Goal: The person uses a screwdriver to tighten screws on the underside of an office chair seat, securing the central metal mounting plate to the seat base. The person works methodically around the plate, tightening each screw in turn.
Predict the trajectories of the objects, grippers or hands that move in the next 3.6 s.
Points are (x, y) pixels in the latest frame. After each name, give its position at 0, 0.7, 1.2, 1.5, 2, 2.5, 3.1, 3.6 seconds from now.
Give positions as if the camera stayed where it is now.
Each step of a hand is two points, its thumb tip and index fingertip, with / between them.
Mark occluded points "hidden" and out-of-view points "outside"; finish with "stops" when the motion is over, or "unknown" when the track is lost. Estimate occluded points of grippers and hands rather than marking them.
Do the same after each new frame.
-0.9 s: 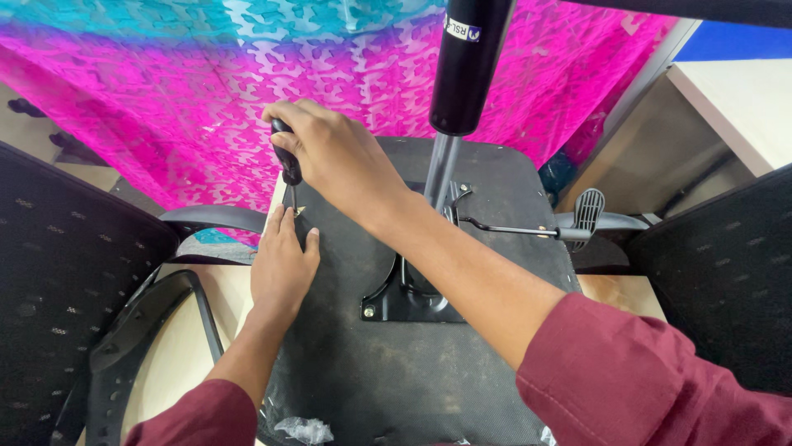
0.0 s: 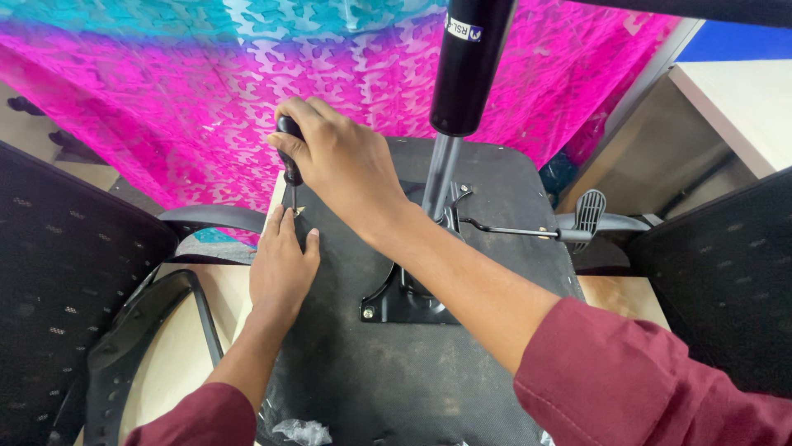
black-handled screwdriver: (292, 171) (379, 203) (449, 312) (448, 346) (446, 335) stops
left hand: (311, 230)/(283, 208) (317, 244)/(316, 227) (360, 332)/(357, 320) (381, 353)/(375, 344) (380, 346)/(375, 326) (404, 311)/(371, 246) (398, 307)/(368, 242) (307, 292)/(308, 280)
right hand: (265, 135)/(282, 117) (414, 167)/(420, 152) (475, 330)/(469, 303) (466, 365)/(474, 334) (465, 353)/(470, 323) (461, 318)/(498, 243) (476, 305)/(510, 234) (604, 285)/(588, 284)

